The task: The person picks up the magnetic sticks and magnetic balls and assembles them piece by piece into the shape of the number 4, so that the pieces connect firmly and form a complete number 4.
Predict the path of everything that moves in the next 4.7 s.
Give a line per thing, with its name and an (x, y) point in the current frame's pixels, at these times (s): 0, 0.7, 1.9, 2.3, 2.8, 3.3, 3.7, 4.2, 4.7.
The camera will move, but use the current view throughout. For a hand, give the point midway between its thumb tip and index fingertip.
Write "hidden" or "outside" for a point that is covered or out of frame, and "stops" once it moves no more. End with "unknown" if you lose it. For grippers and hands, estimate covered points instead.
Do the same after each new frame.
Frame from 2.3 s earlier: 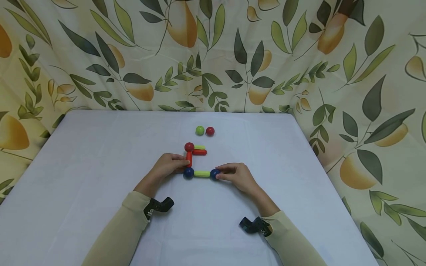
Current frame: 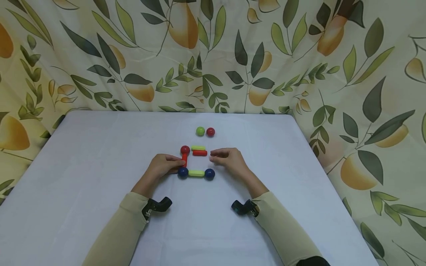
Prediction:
red magnetic stick: (200, 153) (200, 153) (207, 153) (217, 150) (225, 148) stops
left hand: (191, 162) (191, 162) (191, 162) (191, 162) (190, 162) (191, 162) (190, 162) (188, 142) (214, 123)
right hand: (217, 156) (214, 151) (221, 152) (230, 149) (239, 147) stops

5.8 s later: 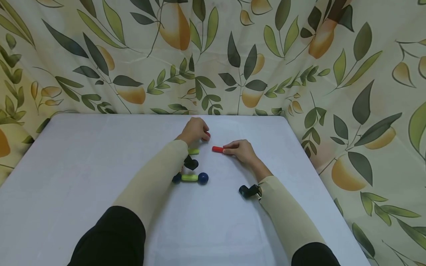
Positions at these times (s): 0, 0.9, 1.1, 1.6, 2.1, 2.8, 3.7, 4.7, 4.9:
red magnetic stick: (218, 149) (219, 149) (219, 150) (217, 153) (210, 157) (205, 157) (204, 162) stops
red magnetic ball: (206, 137) (204, 140) (203, 142) (198, 148) (195, 153) (196, 152) (199, 151) (203, 149) (204, 149)
left hand: (217, 135) (213, 137) (210, 138) (204, 144) (202, 149) (204, 148) (205, 144) (183, 162) (184, 163)
right hand: (231, 149) (231, 149) (231, 149) (229, 153) (222, 157) (217, 159) stops

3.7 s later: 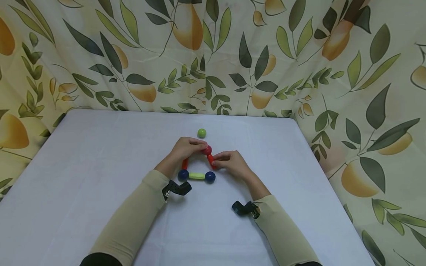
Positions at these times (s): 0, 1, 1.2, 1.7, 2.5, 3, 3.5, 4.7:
red magnetic stick: (212, 161) (213, 161) (213, 161) (213, 163) (213, 164) (213, 165) (212, 167) (205, 169)
red magnetic ball: (207, 150) (212, 148) (212, 148) (213, 151) (215, 153) (214, 155) (214, 156) (206, 158)
left hand: (213, 144) (191, 160) (193, 161) (193, 162) (193, 163) (193, 163) (193, 165) (187, 166)
right hand: (220, 161) (221, 160) (222, 160) (222, 162) (222, 164) (221, 165) (221, 166) (214, 168)

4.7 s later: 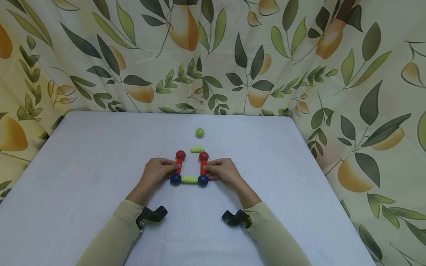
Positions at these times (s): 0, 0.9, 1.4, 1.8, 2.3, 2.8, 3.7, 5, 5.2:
magnetic stick and ball assembly: (178, 179) (159, 173) (159, 167) stops
red magnetic stick: (203, 168) (184, 162) (185, 157) stops
red magnetic ball: (204, 157) (185, 150) (185, 147) stops
left hand: (186, 165) (166, 159) (167, 155) stops
right hand: (212, 167) (193, 160) (193, 156) (193, 155) (200, 151) (206, 143) (205, 149) (214, 149) (214, 149)

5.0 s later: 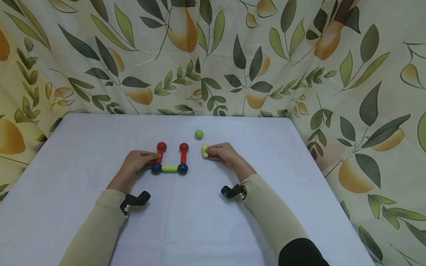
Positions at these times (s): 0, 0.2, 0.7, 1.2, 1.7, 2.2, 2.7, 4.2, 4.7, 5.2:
magnetic stick and ball assembly: (158, 168) (159, 168) (169, 167) stops
left hand: (166, 156) (166, 156) (166, 139) (198, 127) (205, 131) (206, 133) (205, 132) (210, 138) (206, 133) (182, 125)

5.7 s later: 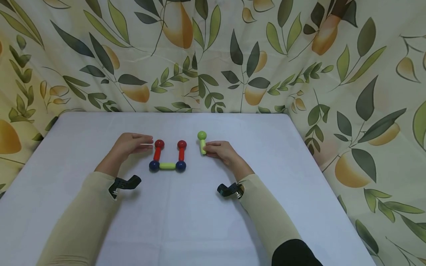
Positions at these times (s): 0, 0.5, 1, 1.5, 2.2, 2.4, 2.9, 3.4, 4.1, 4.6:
magnetic stick and ball assembly: (156, 166) (156, 165) (156, 165) (159, 163) (163, 154) (164, 153) (164, 152) (165, 151) (169, 149) (171, 149)
red magnetic stick: (182, 155) (182, 155) (182, 155) (184, 153) (188, 145) (189, 144) (189, 143) (190, 142) (194, 141) (195, 141)
red magnetic ball: (182, 145) (182, 145) (182, 145) (184, 143) (187, 136) (188, 135) (188, 134) (190, 132) (192, 132) (194, 132)
green magnetic stick: (203, 147) (203, 147) (203, 147) (204, 148) (205, 152) (205, 155) (204, 162) (202, 168) (200, 170) (198, 169)
green magnetic ball: (202, 135) (202, 135) (202, 135) (204, 136) (204, 139) (204, 143) (202, 149) (201, 155) (198, 158) (197, 157)
left hand: (160, 138) (163, 152) (165, 153) (168, 151) (172, 144) (172, 143) (173, 142) (175, 141) (178, 140) (180, 140)
right hand: (212, 147) (212, 147) (212, 147) (213, 147) (214, 151) (214, 155) (213, 162) (211, 168) (209, 170) (207, 169)

